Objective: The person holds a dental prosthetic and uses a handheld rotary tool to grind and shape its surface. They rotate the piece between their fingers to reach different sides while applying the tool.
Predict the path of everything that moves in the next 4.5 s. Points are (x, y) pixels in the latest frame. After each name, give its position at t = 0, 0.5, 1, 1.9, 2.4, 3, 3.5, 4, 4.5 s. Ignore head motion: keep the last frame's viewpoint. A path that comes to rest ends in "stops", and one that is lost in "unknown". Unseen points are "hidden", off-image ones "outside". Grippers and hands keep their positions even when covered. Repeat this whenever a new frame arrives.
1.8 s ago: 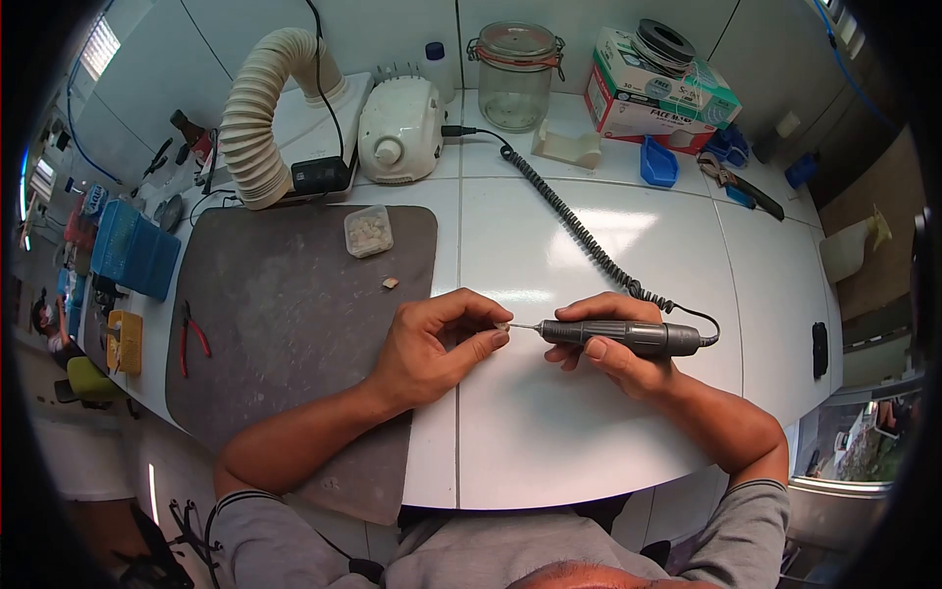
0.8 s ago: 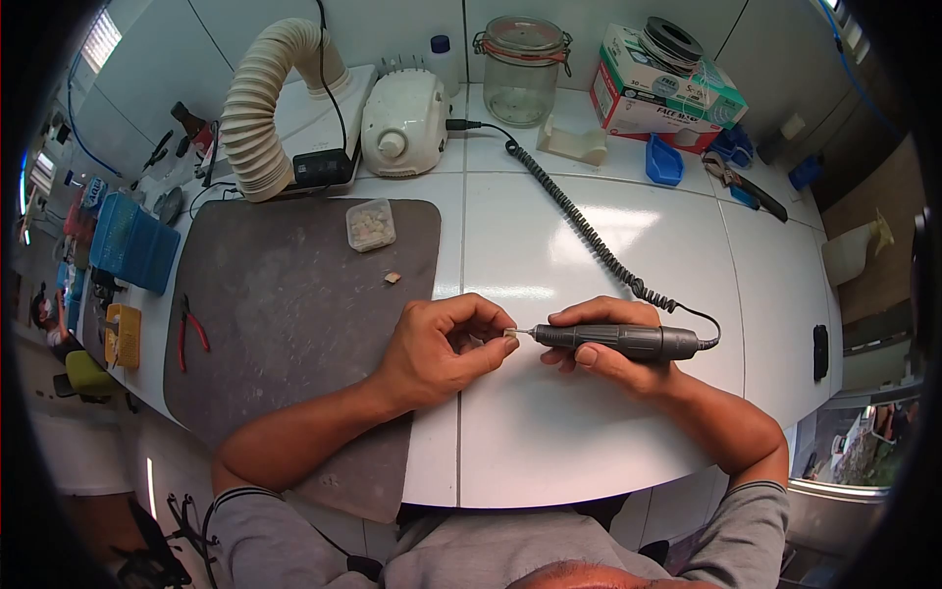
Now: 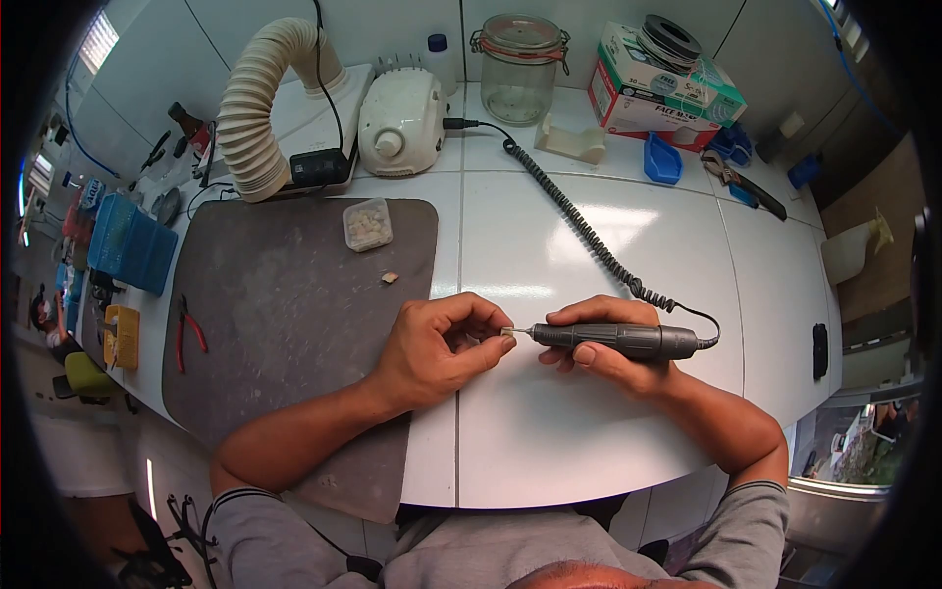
dark grey rotary handpiece: (615, 340) (616, 340) (616, 339) (619, 338) (619, 340) (620, 339) (616, 342) (630, 327) (631, 316)

